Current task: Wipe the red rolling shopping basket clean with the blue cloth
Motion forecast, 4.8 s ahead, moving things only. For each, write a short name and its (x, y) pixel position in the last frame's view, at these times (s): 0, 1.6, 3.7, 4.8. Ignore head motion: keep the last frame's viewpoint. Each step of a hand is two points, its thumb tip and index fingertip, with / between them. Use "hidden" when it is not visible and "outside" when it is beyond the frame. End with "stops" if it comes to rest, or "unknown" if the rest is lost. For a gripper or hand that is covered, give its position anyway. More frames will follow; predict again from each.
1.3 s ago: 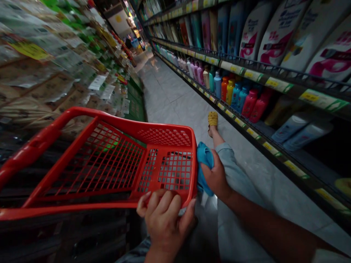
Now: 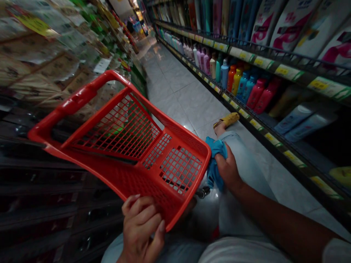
red rolling shopping basket: (132, 150) (140, 127) (135, 157) (147, 163)
blue cloth: (215, 161) (180, 137) (152, 97) (133, 96)
left hand: (160, 218)/(163, 227) (177, 145)/(174, 145) (199, 174)/(198, 158) (88, 162)/(60, 151)
right hand: (213, 150)/(211, 146) (179, 141)/(175, 136) (155, 104)/(149, 98) (136, 97)/(137, 97)

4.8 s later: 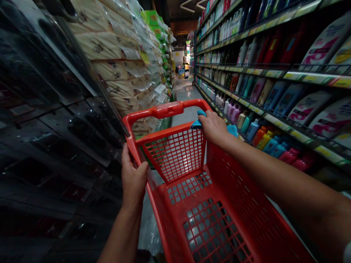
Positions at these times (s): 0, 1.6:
blue cloth: (202, 121) (181, 159)
right hand: (206, 123)/(202, 122) (182, 159)/(176, 156)

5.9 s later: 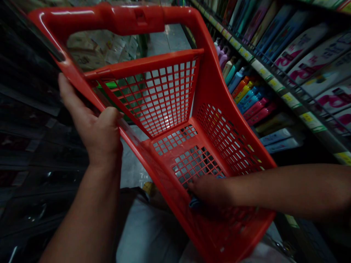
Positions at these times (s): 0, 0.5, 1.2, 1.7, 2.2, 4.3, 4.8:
red rolling shopping basket: hidden (183, 132) (188, 134) (188, 130) (191, 133) (187, 136) (185, 138)
blue cloth: (197, 199) (169, 174) (136, 136) (93, 109) (156, 201) hidden hidden
right hand: (201, 203)/(192, 196) (158, 163)/(154, 160) (125, 128)/(114, 121) (93, 112)/(68, 95) (168, 207)/(140, 199) unknown

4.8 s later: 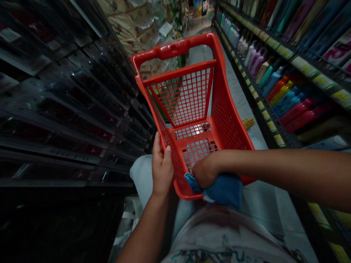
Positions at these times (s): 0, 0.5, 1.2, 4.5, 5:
blue cloth: hidden (200, 183) (214, 189) (236, 83) (224, 113)

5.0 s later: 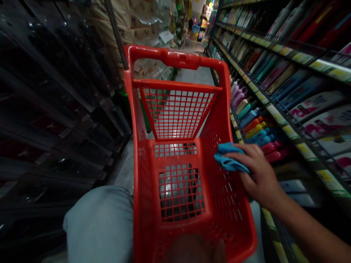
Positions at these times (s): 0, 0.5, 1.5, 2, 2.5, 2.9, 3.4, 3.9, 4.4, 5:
red rolling shopping basket: hidden hidden (208, 125) (192, 117) (200, 117) (208, 117) (209, 113) (211, 116) (205, 115) (198, 117)
blue cloth: (231, 158) (248, 199) (218, 189) (215, 153) (218, 137) (204, 151) (200, 153) (204, 156) (247, 123) (246, 138)
right hand: (238, 166)/(223, 158) (251, 205)/(238, 198) (216, 193)/(216, 174) (214, 159)/(218, 140) (216, 143)/(220, 127) (204, 150)/(205, 139) (203, 149)/(205, 141) (204, 154)/(207, 145) (240, 130)/(255, 115) (250, 135)/(249, 131)

